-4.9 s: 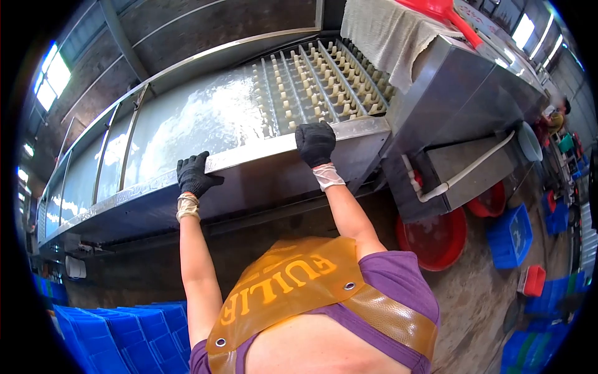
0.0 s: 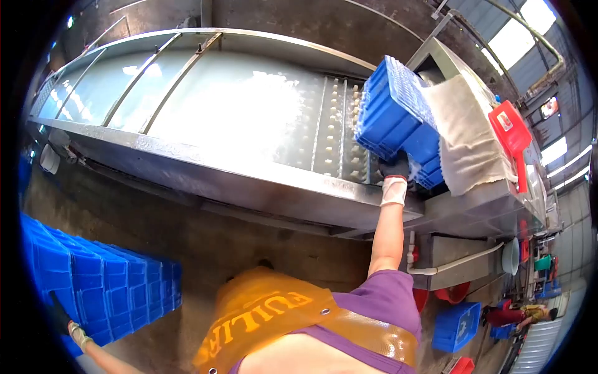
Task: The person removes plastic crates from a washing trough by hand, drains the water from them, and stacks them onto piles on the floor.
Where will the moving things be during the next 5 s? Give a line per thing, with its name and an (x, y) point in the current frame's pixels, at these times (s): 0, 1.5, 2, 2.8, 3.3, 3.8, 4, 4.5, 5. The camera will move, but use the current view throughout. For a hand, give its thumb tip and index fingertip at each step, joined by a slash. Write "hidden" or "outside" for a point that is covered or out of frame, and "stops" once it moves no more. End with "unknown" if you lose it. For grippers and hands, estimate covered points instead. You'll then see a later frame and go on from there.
blue plastic crate: (392, 108) (132, 208) (154, 187) hidden hidden hidden hidden hidden hidden
blue plastic crate: hidden (437, 196) (437, 196) (437, 196) (437, 196) (437, 196) (437, 196) (452, 144) (434, 138)
right hand: (398, 146)/(392, 139) (172, 217)/(145, 191) (242, 222)/(265, 182) unknown

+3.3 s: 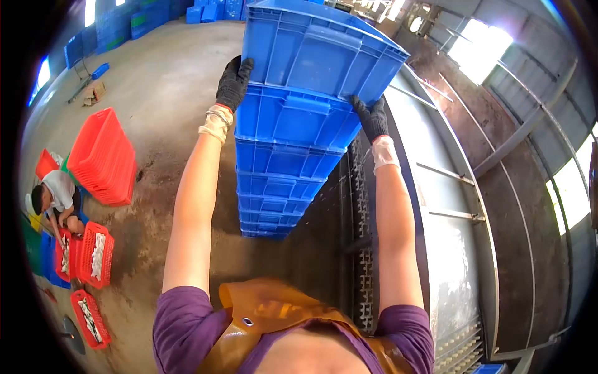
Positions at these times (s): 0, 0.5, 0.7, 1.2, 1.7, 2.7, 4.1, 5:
blue plastic crate: (318, 54) (322, 73) stops
blue plastic crate: (488, 369) (488, 369) (488, 369) outside outside (464, 301) (491, 191) (349, 12)
left hand: (248, 60)/(244, 57) (238, 164)/(233, 159) (286, 250)/(284, 245) (311, 259)/(310, 256) (290, 266)/(289, 262) (346, 263)/(342, 249) (475, 243)/(499, 179) (278, 18)/(242, 2)
right hand: (353, 98)/(371, 98) (372, 273)/(373, 268) (435, 331)/(430, 329) outside (462, 373)/(466, 373) (471, 314)/(489, 308) (477, 275)/(492, 265) (398, 59)/(402, 65)

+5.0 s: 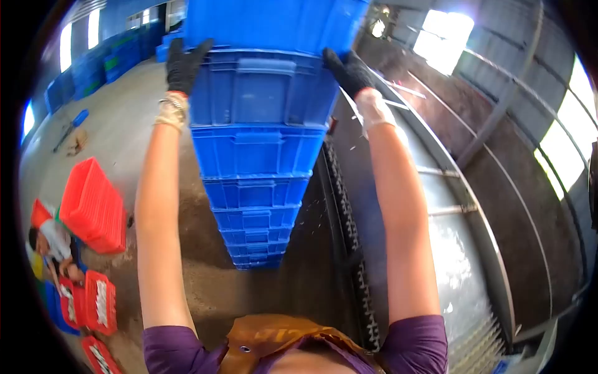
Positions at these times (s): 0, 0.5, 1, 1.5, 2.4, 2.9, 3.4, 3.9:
blue plastic crate: (273, 23) (298, 22) hidden hidden hidden hidden hidden hidden
blue plastic crate: (502, 367) (502, 367) (499, 373) (496, 371) (494, 339) (495, 283) (457, 301) (469, 304)
left hand: (211, 47)/(179, 39) (236, 120)/(229, 116) (290, 289)/(288, 284) (301, 289)/(301, 285) (283, 283)/(282, 281) (303, 266)/(303, 262) (392, 260)/(395, 220) (382, 291)/(378, 255)
right hand: (324, 54)/(335, 60) (340, 208)/(339, 196) outside outside (467, 356)/(466, 356) (476, 300)/(487, 300) (437, 284)/(453, 268) (418, 323)/(443, 309)

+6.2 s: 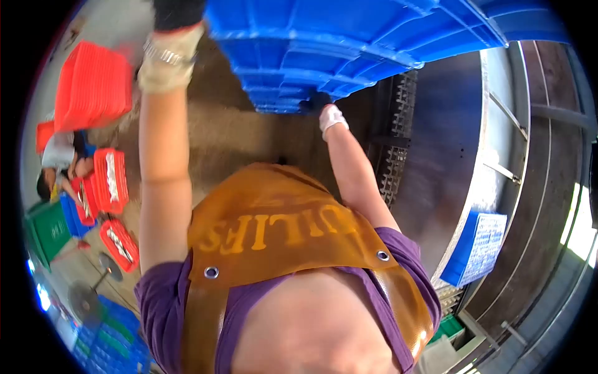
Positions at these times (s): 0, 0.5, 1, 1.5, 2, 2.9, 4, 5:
stack of blue crates: (327, 47) outside outside outside outside outside hidden hidden
right hand: (301, 100)/(304, 91) (298, 64)/(303, 54) (286, 50)/(284, 55) (283, 48)/(284, 44) (285, 59)/(286, 55) (290, 69)/(291, 66) (213, 272)/(212, 271) outside

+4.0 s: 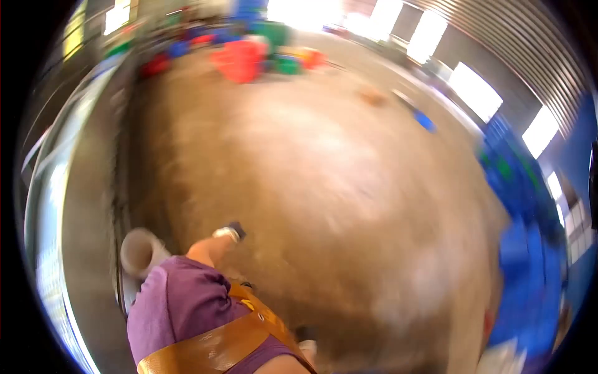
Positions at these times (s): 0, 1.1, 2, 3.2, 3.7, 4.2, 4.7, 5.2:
blue plastic crate: hidden hidden hidden (102, 49) (105, 44) (108, 32) (125, 20) (145, 38)
left hand: (240, 242)/(239, 236) (127, 87)/(127, 90) (105, 40)/(101, 45) (104, 45)/(100, 51) (107, 39)/(106, 42) (110, 26)/(109, 28) (134, 18)/(134, 21) (168, 29)/(169, 29)
right hand: (306, 301)/(306, 298) (174, 91)/(175, 92) (147, 46)/(147, 48) (118, 48)/(117, 48) (115, 45)/(113, 47) (118, 36)/(115, 39) (121, 23)/(118, 25) (146, 36)/(146, 36)

